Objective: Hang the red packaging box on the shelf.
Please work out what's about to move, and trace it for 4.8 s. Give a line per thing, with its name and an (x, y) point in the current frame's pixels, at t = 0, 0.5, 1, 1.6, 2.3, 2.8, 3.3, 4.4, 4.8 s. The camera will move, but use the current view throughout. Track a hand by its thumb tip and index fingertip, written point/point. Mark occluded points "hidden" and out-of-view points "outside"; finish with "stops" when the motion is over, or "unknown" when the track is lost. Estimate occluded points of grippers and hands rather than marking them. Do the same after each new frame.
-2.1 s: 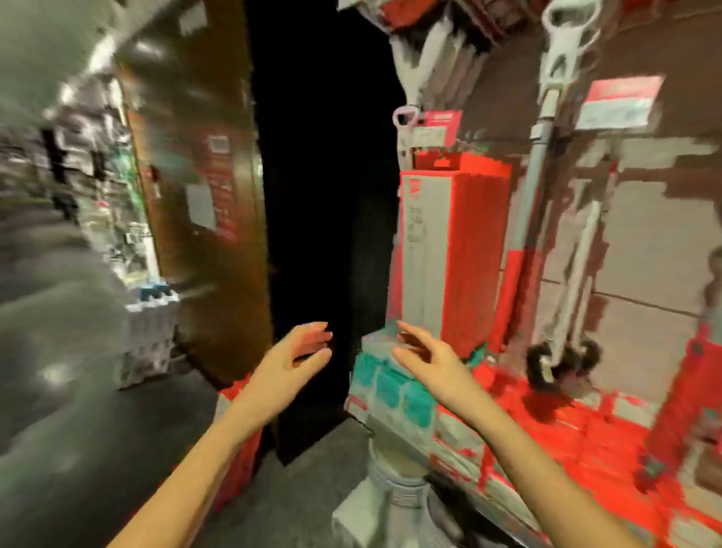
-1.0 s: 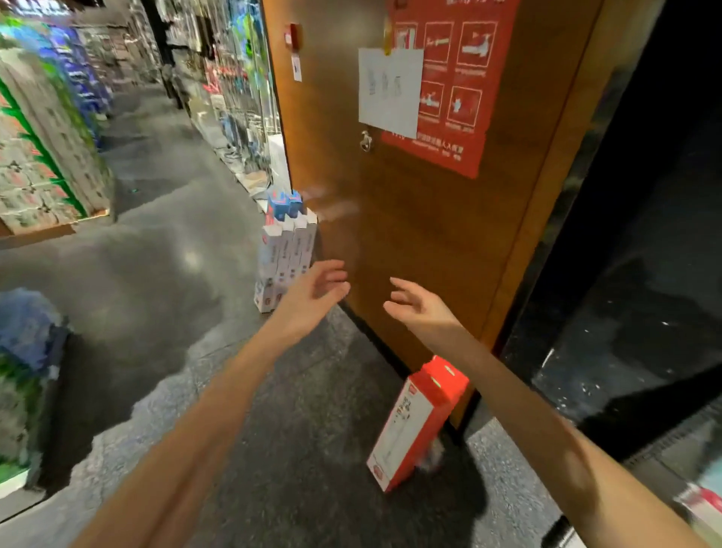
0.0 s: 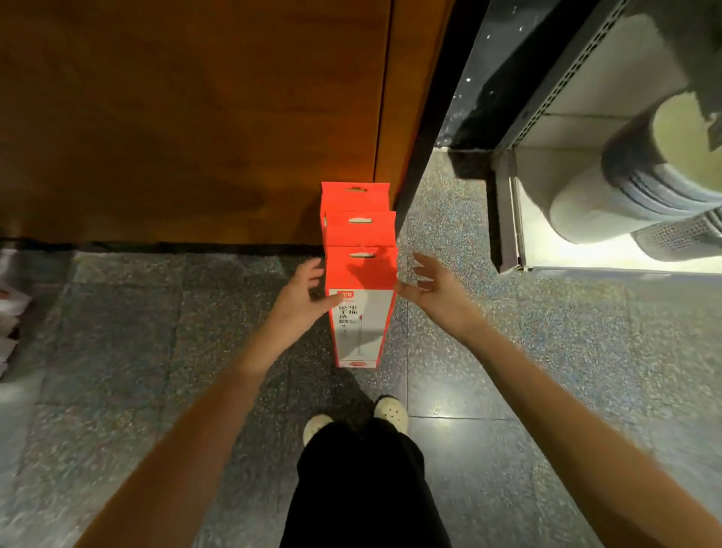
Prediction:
red and white FIFO mop box: (362, 310) (358, 304) (395, 282) hidden hidden hidden hidden hidden hidden
left hand: (343, 299)/(320, 261) (351, 315)/(351, 293) (389, 317)/(382, 279) unknown
right hand: (394, 288)/(411, 259) (371, 308)/(388, 275) (430, 302)/(466, 253) unknown

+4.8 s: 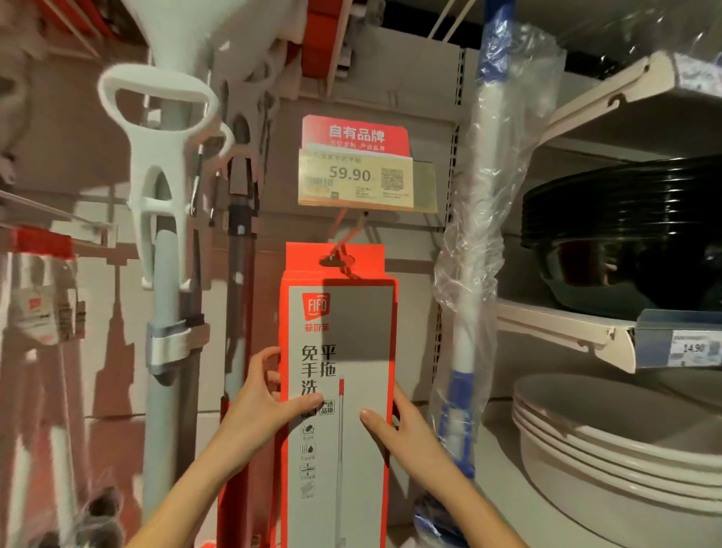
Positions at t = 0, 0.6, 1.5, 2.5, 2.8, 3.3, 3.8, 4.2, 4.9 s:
red and white FIFO mop box: (337, 401) (324, 446) hidden hidden hidden hidden hidden hidden hidden
left hand: (324, 396)/(284, 345) (299, 441)/(266, 393) unknown
right hand: (360, 410)/(366, 373) (361, 486)/(372, 418) unknown

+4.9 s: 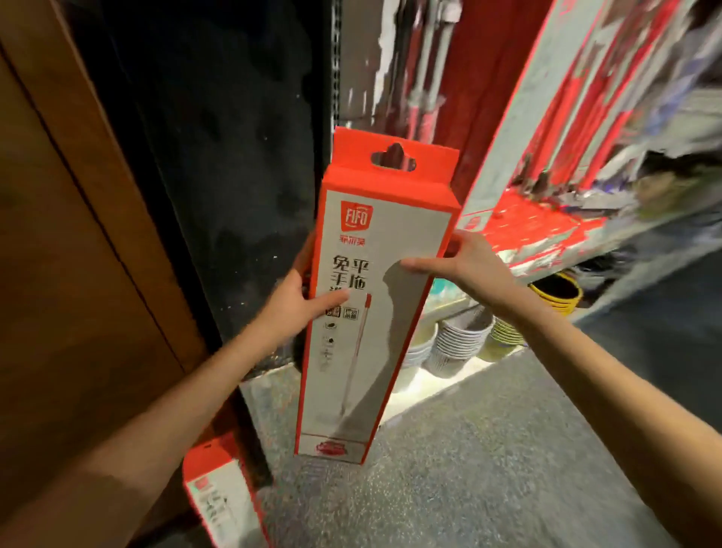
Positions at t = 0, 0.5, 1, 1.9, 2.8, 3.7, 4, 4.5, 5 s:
red and white FIFO mop box: (367, 305) (704, 255) outside (678, 100) (632, 87) (653, 90) stops
left hand: (349, 289)/(335, 253) outside outside (704, 86)/(703, 70) (663, 66)/(643, 50) (682, 79)/(656, 62) (685, 141)/(669, 124) outside outside
right hand: (401, 265)/(404, 243) outside outside outside (679, 44)/(672, 39) (701, 75)/(706, 54) (691, 132)/(670, 116) (687, 245)/(649, 227) (585, 387)/(553, 374)

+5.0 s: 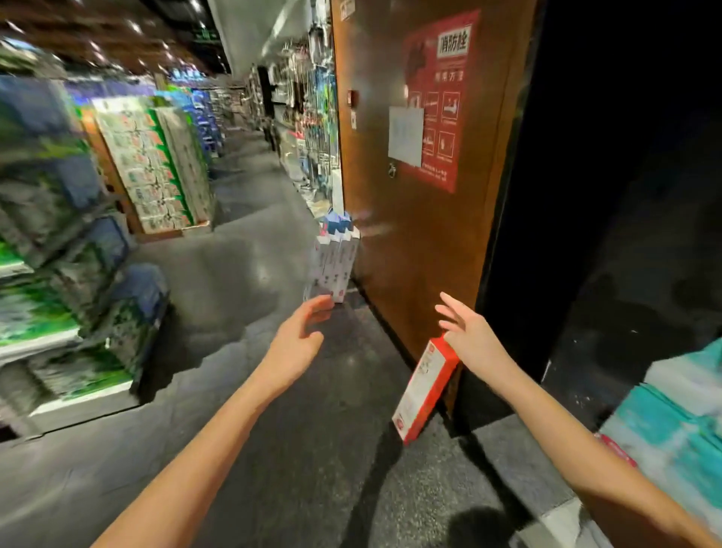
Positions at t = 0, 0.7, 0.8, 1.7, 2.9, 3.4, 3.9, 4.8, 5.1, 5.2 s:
red and white FIFO mop box: (424, 390) (424, 390) (424, 390) (432, 382) (474, 279) (689, 452) hidden hidden hidden hidden
left hand: (314, 339)/(333, 301) (390, 252)/(401, 242) (397, 259)/(409, 251) (428, 361)/(433, 356) (477, 252)/(482, 243) outside unknown
right hand: (448, 333)/(442, 292) (433, 260)/(445, 252) (440, 271)/(453, 265) (435, 367)/(447, 370) (478, 240)/(496, 242) outside unknown

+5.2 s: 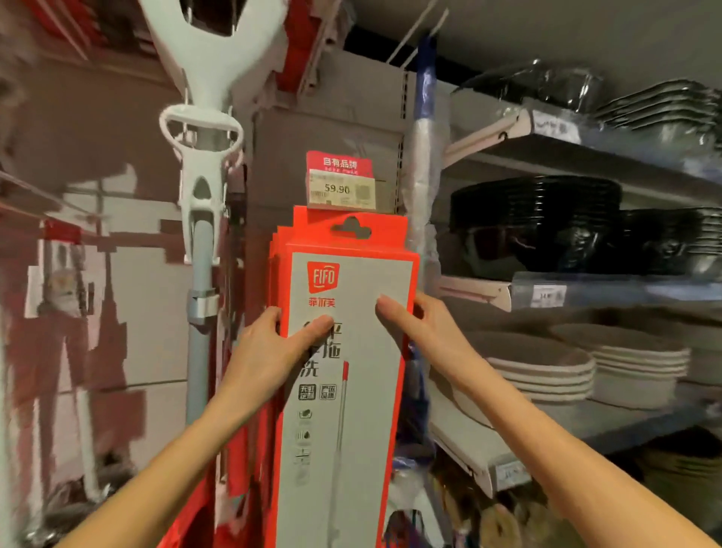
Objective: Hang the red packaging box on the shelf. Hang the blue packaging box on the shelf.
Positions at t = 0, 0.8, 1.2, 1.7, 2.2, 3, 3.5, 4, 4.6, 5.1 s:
red and white FIFO mop box: (342, 384) (340, 384) (351, 407) hidden hidden hidden hidden hidden hidden hidden
left hand: (327, 318)/(313, 314) (309, 317)/(297, 313) (270, 357)/(244, 336) unknown
right hand: (374, 301)/(370, 293) (366, 304)/(353, 292) (381, 334)/(392, 290) unknown

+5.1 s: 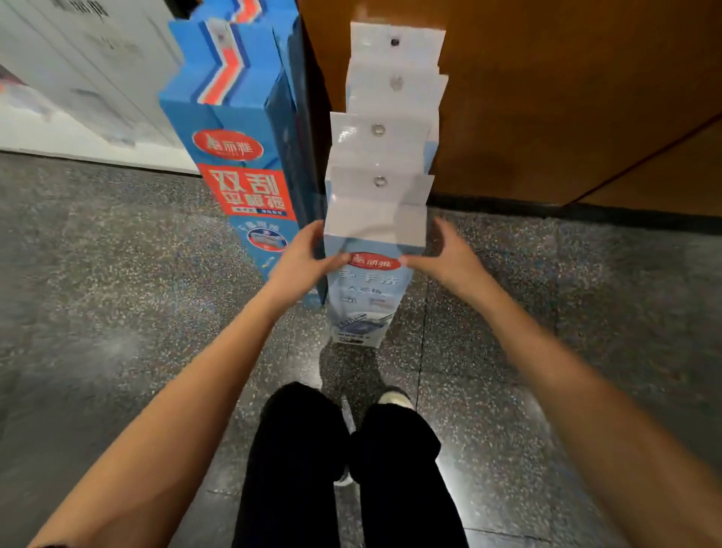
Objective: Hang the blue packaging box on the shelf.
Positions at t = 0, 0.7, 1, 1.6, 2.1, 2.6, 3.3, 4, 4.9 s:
light blue mop box with white top: (370, 266) (354, 241) outside hidden hidden hidden hidden hidden hidden
left hand: (351, 258)/(335, 231) (294, 217)/(274, 181) unknown
right hand: (397, 263)/(426, 221) (338, 186)/(385, 99) unknown

